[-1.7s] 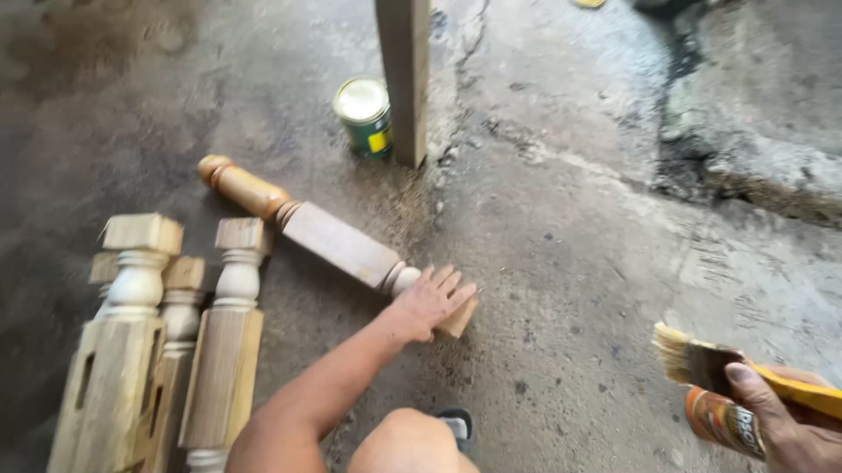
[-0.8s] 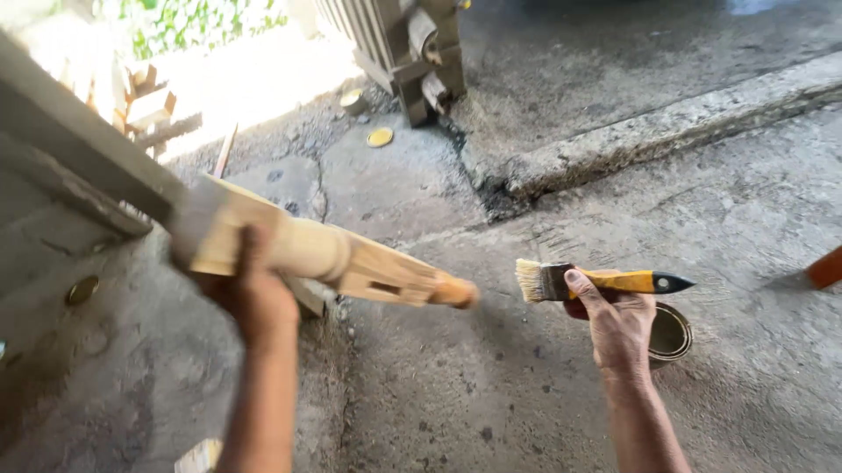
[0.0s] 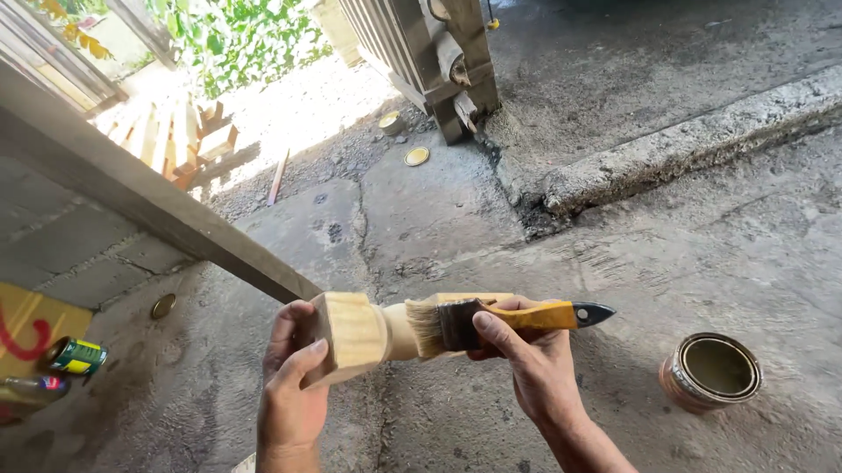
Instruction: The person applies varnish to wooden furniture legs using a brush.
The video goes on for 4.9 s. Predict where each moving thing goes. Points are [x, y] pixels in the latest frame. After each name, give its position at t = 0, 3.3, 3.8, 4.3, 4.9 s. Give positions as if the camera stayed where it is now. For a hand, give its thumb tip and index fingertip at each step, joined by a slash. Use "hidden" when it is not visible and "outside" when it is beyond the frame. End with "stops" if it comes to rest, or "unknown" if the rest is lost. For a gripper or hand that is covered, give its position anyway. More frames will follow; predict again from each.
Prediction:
turned wooden furniture leg: [418, 326] hidden hidden hidden [505, 332]
paintbrush with yellow and black handle: [510, 319] [788, 372] [788, 372] [786, 379] [738, 308]
right hand: [485, 320]/[482, 315] [766, 367]/[793, 378] [772, 368]/[795, 382] [767, 381]/[799, 395] [729, 299]/[724, 300]

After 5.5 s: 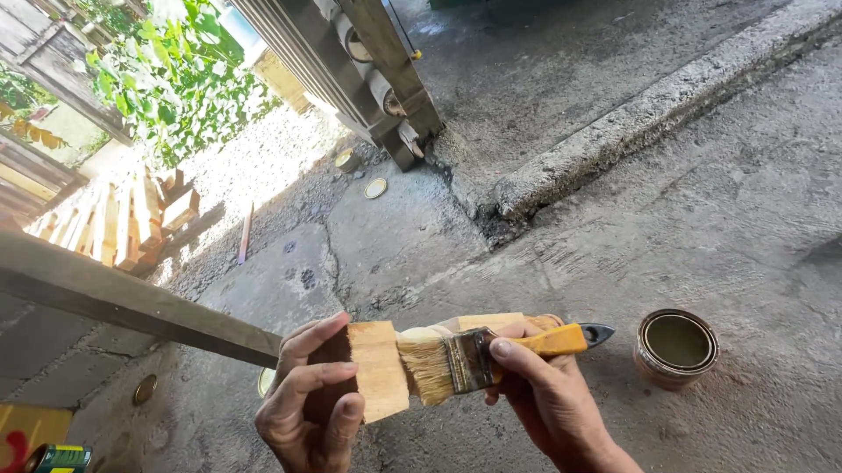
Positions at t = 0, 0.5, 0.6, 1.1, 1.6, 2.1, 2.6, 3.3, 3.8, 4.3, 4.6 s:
turned wooden furniture leg: [434, 342] [432, 345] [424, 352] [438, 338] [436, 343] [436, 343] [432, 345] [435, 355] [430, 353] [429, 369] [439, 376]
paintbrush with yellow and black handle: [507, 352] [525, 346] [537, 345] [522, 349] [524, 366] [543, 369] [518, 347] [524, 377] [471, 398] [536, 301] [526, 304]
left hand: [360, 395]/[353, 367] [355, 392]/[345, 350] [352, 390]/[344, 348] [358, 388]/[335, 330] [331, 389]/[337, 337] [314, 395]/[337, 354] [313, 397]/[334, 368] [329, 405]/[326, 384] [309, 375]/[308, 365] [339, 378]/[307, 352] [354, 435]/[312, 380]
right hand: [510, 344]/[503, 345] [508, 342]/[503, 342] [513, 339]/[504, 336] [513, 340]/[504, 339] [500, 360]/[493, 350] [498, 368]/[493, 359] [491, 346]/[487, 341] [482, 381]/[480, 379] [457, 389]/[453, 385] [531, 296]/[533, 286] [514, 300]/[518, 282]

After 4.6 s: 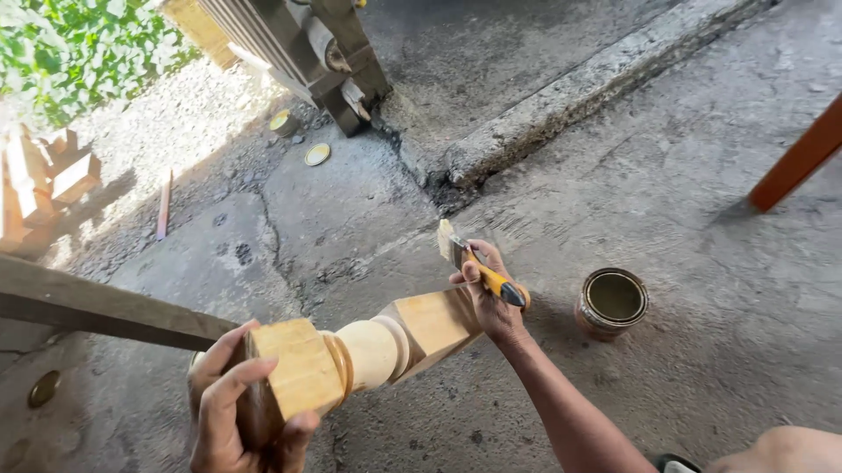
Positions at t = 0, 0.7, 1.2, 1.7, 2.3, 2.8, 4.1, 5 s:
turned wooden furniture leg: [397, 342] [406, 288] [417, 278] [425, 281] [423, 290] [420, 294] [424, 300] [425, 307]
paintbrush with yellow and black handle: [479, 267] [497, 220] [441, 276] [452, 294] [462, 288] [451, 295] [457, 294] [449, 326]
left hand: [312, 409]/[259, 356] [296, 313]/[258, 277] [307, 306]/[282, 264] [314, 315]/[294, 274] [320, 322]/[281, 281] [319, 336]/[285, 286] [317, 362]/[286, 289] [308, 330]/[291, 308]
right hand: [467, 263]/[470, 246] [487, 214]/[487, 205] [427, 265]/[417, 261] [431, 288]/[433, 297] [444, 280]/[443, 280] [427, 290]/[434, 295] [440, 295]/[442, 305] [426, 319]/[435, 329]

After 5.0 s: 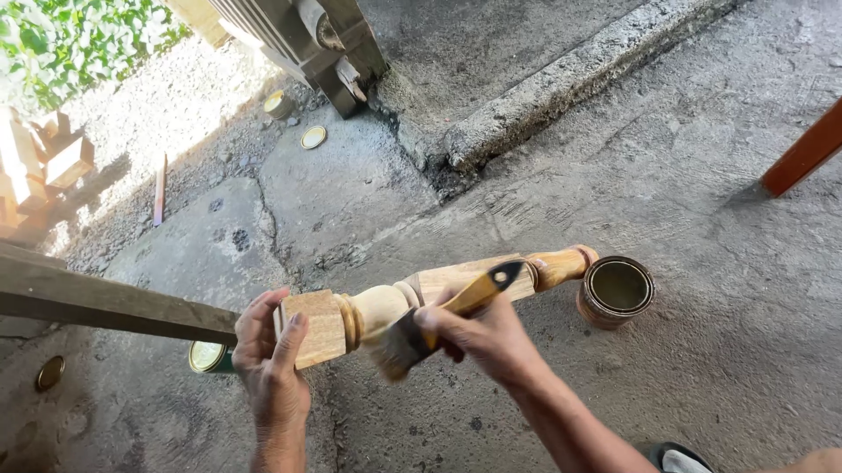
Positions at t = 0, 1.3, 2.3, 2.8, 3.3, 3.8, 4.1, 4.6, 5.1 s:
paintbrush with yellow and black handle: [445, 318] [452, 313] [458, 261] [458, 306] [466, 280] [449, 323] [456, 325] [438, 363] [445, 297]
left hand: [300, 319]/[283, 296] [287, 313]/[279, 301] [302, 322]/[268, 305] [292, 308]/[277, 310] [308, 318]/[287, 311] [303, 308]/[287, 307] [292, 304]/[282, 310] [293, 305]/[281, 310] [316, 333]/[298, 311]
right hand: [421, 310]/[430, 321] [434, 303]/[439, 304] [433, 277]/[447, 286] [441, 310]/[457, 321] [440, 288]/[453, 293] [421, 314]/[430, 313] [420, 322]/[428, 322] [406, 343]/[423, 343] [410, 302]/[425, 303]

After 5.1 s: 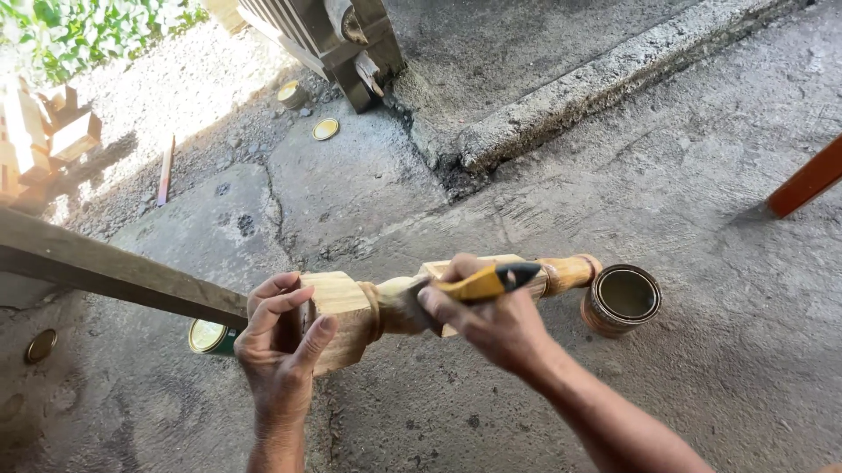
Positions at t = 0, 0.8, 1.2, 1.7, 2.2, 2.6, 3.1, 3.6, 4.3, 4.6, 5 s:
turned wooden furniture leg: [432, 297] [435, 291] [434, 287] [436, 290] [414, 292] [412, 292] [413, 292] [424, 302] [424, 314] [437, 316] [461, 321]
paintbrush with yellow and black handle: [460, 289] [470, 318] [500, 282] [467, 311] [438, 330] [466, 304] [445, 367] [485, 267] [522, 293] [536, 279] [531, 265]
left hand: [331, 318]/[312, 295] [304, 303]/[293, 287] [314, 299]/[297, 279] [336, 298]/[288, 269] [302, 296]/[246, 287] [303, 296]/[255, 291] [303, 292]/[263, 290] [336, 306]/[293, 296] [370, 325]/[334, 316] [381, 335]/[345, 324] [417, 371]/[380, 358]
right hand: [426, 292]/[440, 294] [442, 317]/[449, 328] [461, 288]/[467, 297] [451, 295]/[459, 301] [409, 323]/[422, 328] [428, 306]/[437, 314] [412, 348]/[427, 347] [460, 271]/[480, 278] [488, 296]/[508, 303] [509, 289]/[525, 291] [499, 275]/[514, 277]

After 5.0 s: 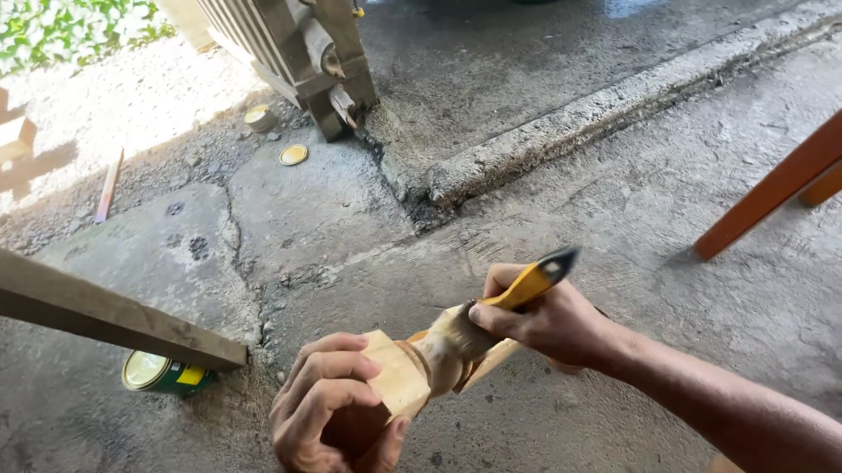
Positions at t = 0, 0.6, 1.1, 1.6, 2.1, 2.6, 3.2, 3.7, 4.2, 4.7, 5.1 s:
turned wooden furniture leg: [447, 352] [474, 363] [482, 363] [489, 360] [470, 363] [449, 349] [442, 347] [445, 333] [413, 330] [382, 337] [388, 331]
paintbrush with yellow and black handle: [507, 300] [492, 318] [530, 302] [496, 297] [503, 293] [501, 312] [508, 310] [491, 346] [465, 336] [412, 313] [430, 349]
left hand: [404, 403]/[366, 391] [438, 433]/[397, 404] [433, 452]/[410, 394] outside/[420, 399] [422, 459]/[398, 388] [380, 386]/[357, 347] [368, 375]/[344, 341] [357, 375]/[298, 326] [323, 353]/[259, 339] [293, 344]/[204, 326] [304, 341]/[220, 324]
right hand: [477, 309]/[490, 311] [473, 332]/[493, 322] [501, 324]/[523, 324] [479, 325]/[512, 314] [478, 310]/[500, 315] [464, 326]/[481, 332] [466, 330]/[477, 339] [462, 347]/[466, 352] [444, 337]/[457, 340] [385, 314]/[397, 320] [398, 342]/[411, 349]

